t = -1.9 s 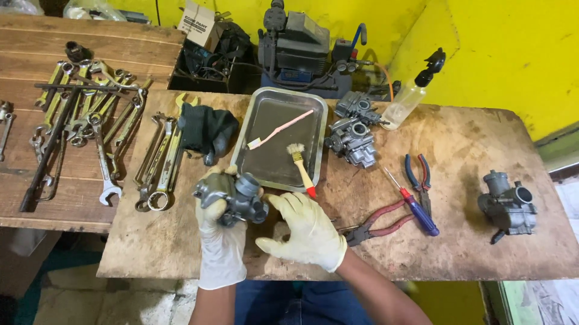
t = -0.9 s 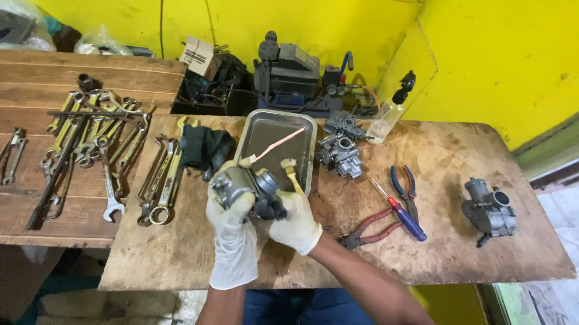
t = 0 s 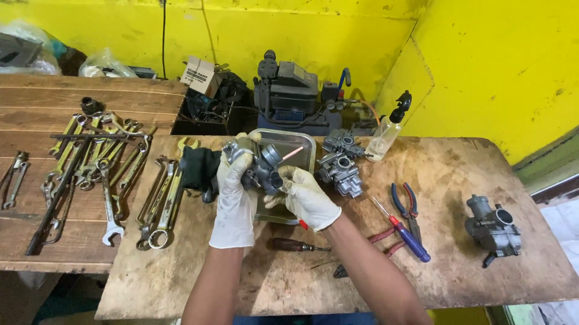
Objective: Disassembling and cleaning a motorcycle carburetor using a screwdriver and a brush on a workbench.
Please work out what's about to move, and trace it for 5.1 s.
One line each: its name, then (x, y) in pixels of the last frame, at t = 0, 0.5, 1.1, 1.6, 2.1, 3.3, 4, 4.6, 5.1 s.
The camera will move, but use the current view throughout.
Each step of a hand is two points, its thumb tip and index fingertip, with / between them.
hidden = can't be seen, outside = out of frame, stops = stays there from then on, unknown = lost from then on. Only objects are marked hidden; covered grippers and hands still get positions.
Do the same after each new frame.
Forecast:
grey carburetor body: (256, 165) (249, 170) stops
round carburetor top cap: (276, 182) (269, 183) (264, 185) (264, 185) (269, 185) (263, 187) (268, 188) (272, 187) (275, 188)
left hand: (251, 149)/(238, 145) (245, 152)/(236, 151) (235, 154)/(227, 152) (233, 159)/(228, 154) (237, 155)/(230, 151) (233, 164)/(228, 159) stops
right hand: (275, 181)/(274, 176) (265, 173)/(264, 176) (263, 186)/(259, 184) (260, 186)/(259, 179) (260, 196)/(271, 174) (257, 191)/(256, 185) (256, 198)/(268, 170) (258, 197)/(268, 174) (260, 202)/(261, 188)

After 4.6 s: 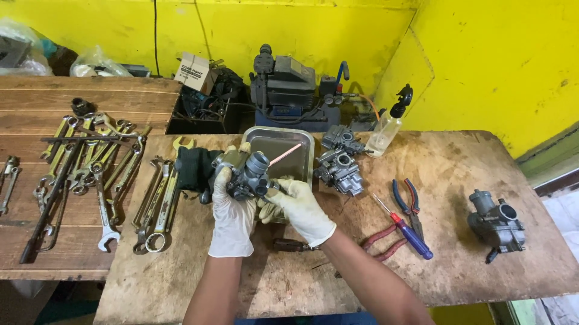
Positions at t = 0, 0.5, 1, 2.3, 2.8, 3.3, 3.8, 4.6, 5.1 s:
grey carburetor body: (243, 173) (243, 173) (243, 173) (230, 173) (212, 171) (213, 172) (216, 174) (224, 172) (222, 173)
round carburetor top cap: (271, 188) (273, 188) (271, 190) (279, 193) (295, 189) hidden hidden hidden hidden
brass throttle slide with needle: hidden hidden hidden hidden hidden hidden (280, 186) (294, 184) (283, 172)
left hand: (229, 162)/(225, 156) (230, 165)/(223, 160) (228, 167)/(223, 158) (218, 169)/(207, 161) (199, 166)/(194, 164) (199, 164)/(186, 161) (204, 166)/(190, 161) (214, 166)/(199, 160) (212, 167)/(195, 159)
right hand: (255, 198)/(266, 174) (258, 203)/(259, 189) (257, 200)/(269, 177) (264, 199)/(267, 176) (283, 199)/(281, 187) (267, 205)/(274, 192) (282, 201)/(289, 189) (290, 202)/(296, 191) (281, 181)/(281, 182)

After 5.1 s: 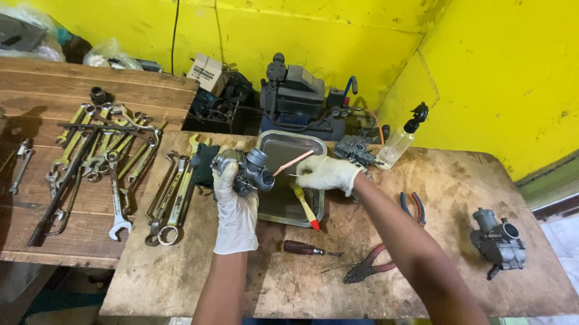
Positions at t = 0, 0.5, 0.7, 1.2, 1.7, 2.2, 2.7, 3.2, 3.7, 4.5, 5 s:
brass throttle slide with needle: (301, 175) (288, 170) (283, 168) (272, 163) (274, 163) (273, 163) (273, 162) (271, 160) (272, 165) stops
right hand: (299, 184)/(298, 185) (274, 148)/(271, 149) (273, 154)/(269, 153) (270, 157)/(265, 154) (273, 157)/(269, 152) (279, 162)/(276, 152) (274, 160)/(277, 160) (265, 157)/(267, 159) (279, 154)/(277, 159) (307, 188)/(302, 175) (324, 237)/(324, 230)

